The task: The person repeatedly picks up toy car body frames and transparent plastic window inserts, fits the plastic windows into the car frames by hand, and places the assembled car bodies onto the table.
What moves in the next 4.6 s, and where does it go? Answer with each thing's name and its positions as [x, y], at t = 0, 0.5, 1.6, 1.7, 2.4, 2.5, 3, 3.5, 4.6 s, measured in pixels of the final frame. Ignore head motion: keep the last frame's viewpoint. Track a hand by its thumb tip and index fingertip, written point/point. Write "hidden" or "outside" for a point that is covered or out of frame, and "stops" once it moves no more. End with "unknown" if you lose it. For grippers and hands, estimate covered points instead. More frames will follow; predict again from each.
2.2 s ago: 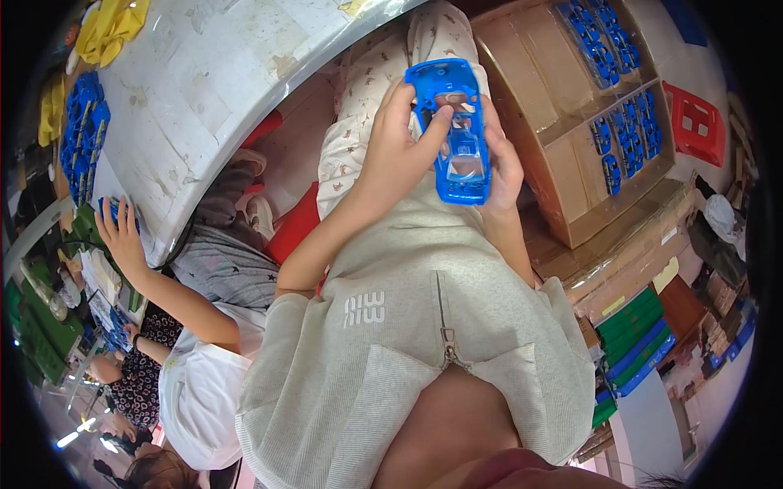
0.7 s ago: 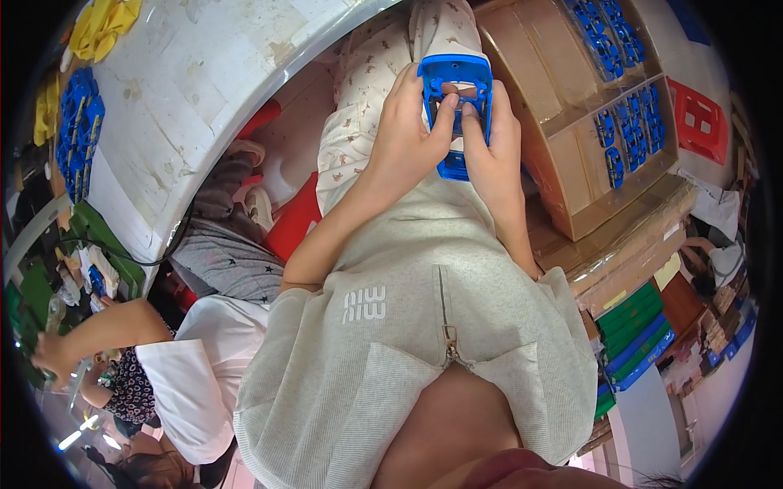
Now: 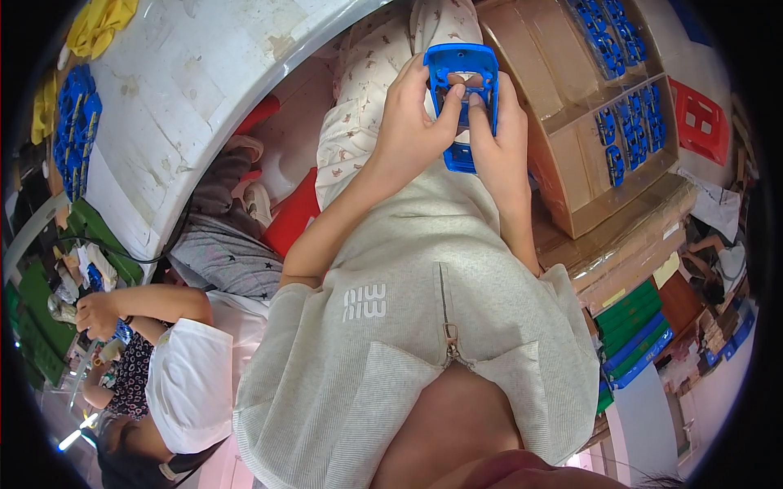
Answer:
blue toy car body: [462, 105] [452, 96] [243, 3] [246, 2] [196, 14] [196, 14] [226, 2] [232, 3] [156, 85]
left hand: [467, 89]/[459, 80] [454, 77]/[441, 65] [224, 33]/outside [218, 33]/outside [323, 40]/[315, 22] [341, 60]/[338, 44] [265, 37]/[236, 25] [267, 36]/[241, 30] [178, 108]/[161, 105]
right hand: [476, 94]/[477, 84] [467, 113]/[457, 92] outside outside [381, 33]/outside [373, 22]/outside outside outside outside

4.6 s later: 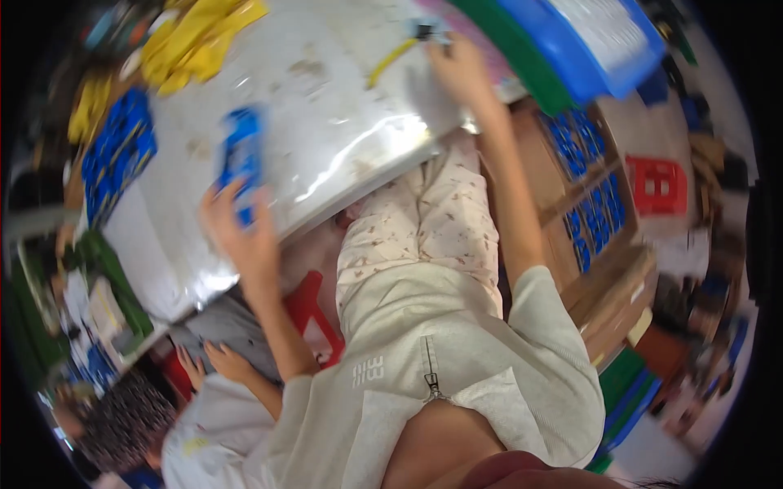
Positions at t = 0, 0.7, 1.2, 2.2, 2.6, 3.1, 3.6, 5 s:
blue toy car body: [241, 161] [153, 225] [153, 225] [153, 225] hidden hidden hidden hidden
blue toy car body: [575, 225] [575, 225] [575, 225] [512, 199] [491, 203] [490, 203] [516, 200] [487, 229]
clear plastic window insert: hidden hidden [306, 90] [323, 102] [499, 201] [490, 212] [436, 216] [494, 234]
left hand: [256, 192]/[239, 182] [265, 118]/[244, 95] [306, 106]/[300, 85] [337, 106]/[322, 95] [473, 240]/[489, 235] [464, 259]/[475, 251] [429, 253]/[443, 240] [475, 222]/[463, 192]
right hand: [426, 45]/[439, 49] [585, 232]/[585, 235] [573, 218]/[565, 219] [538, 206]/[509, 172] [526, 192]/[481, 169] [528, 193]/[479, 171] [547, 196]/[507, 172] [524, 222]/[489, 195]

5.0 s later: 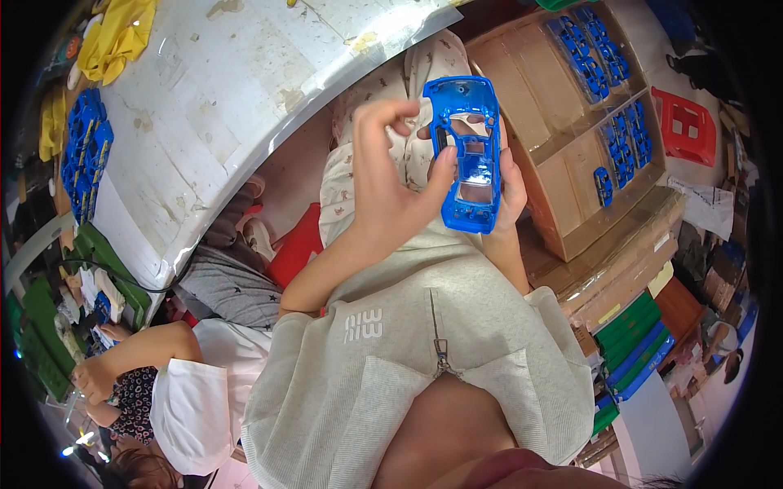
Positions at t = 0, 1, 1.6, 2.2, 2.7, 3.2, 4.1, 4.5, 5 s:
blue toy car body: [466, 154] [452, 141] [443, 144] [432, 138] [435, 126] [267, 103] [124, 176] stops
clear plastic window insert: [471, 161] [452, 147] [444, 148] [435, 143] hidden hidden hidden hidden hidden
blue toy car body: [603, 187] [603, 187] [603, 187] [603, 187] [603, 187] [605, 195] [626, 186] [558, 143] [499, 137]
clear plastic window insert: hidden hidden hidden hidden hidden hidden [181, 73] [168, 68] [263, 55]
left hand: [441, 146]/[415, 107] [445, 126]/[430, 104] [438, 131]/[423, 112] [427, 118]/[417, 110] [467, 154]/[413, 96] [269, 85]/[221, 54] [187, 78]/[184, 65] [198, 58]/[168, 55] [266, 69]/[256, 59]
right hand: [513, 146]/[467, 110] [462, 126]/[466, 130] [454, 132]/[459, 132] [445, 150]/[440, 133] [445, 149]/[453, 131] [601, 192]/[602, 189] [635, 192]/[625, 185] [583, 144]/[562, 131] [527, 128]/[500, 130]

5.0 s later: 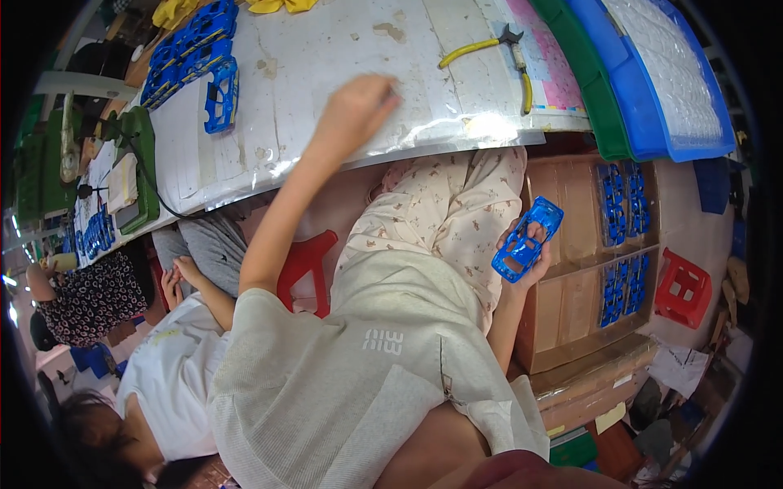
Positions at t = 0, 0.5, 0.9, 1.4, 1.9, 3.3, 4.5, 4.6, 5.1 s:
blue toy car body: [527, 240] [534, 251] [522, 244] [518, 243] [519, 238] [505, 233] [502, 208] [493, 207] [238, 82]
clear plastic window insert: [399, 88] [478, 199] [498, 238] [513, 254] [513, 245] [497, 238] hidden hidden hidden
left hand: [395, 100]/[392, 87] [468, 233]/[472, 227] [480, 269]/[489, 263] [489, 289]/[502, 280] [506, 295]/[517, 274] [503, 221]/[495, 211] [507, 225]/[491, 177] [491, 223]/[480, 174] [248, 81]/[224, 79]
right hand: [551, 240]/[530, 235] [558, 255]/[537, 233] [547, 247]/[530, 218] [547, 248]/[528, 216] [541, 249]/[525, 216] [510, 227]/[511, 231] [468, 245]/[492, 216] [493, 254]/[497, 227] [611, 233]/[617, 241]

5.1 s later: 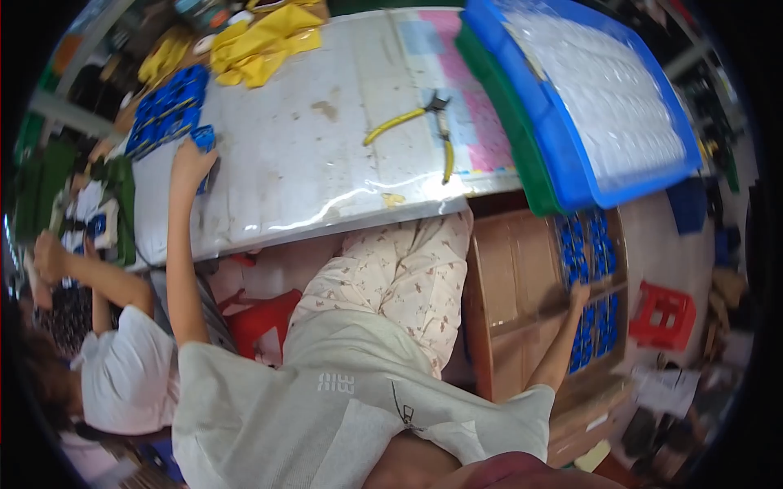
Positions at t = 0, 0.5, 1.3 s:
blue toy car body: [576, 269] [583, 255] [562, 277]
left hand: [215, 149]/[195, 145] [276, 76]/[268, 66] [355, 157]/[369, 148]
right hand: [576, 278]/[584, 285] [571, 270]/[588, 274] [536, 300]/[562, 291]

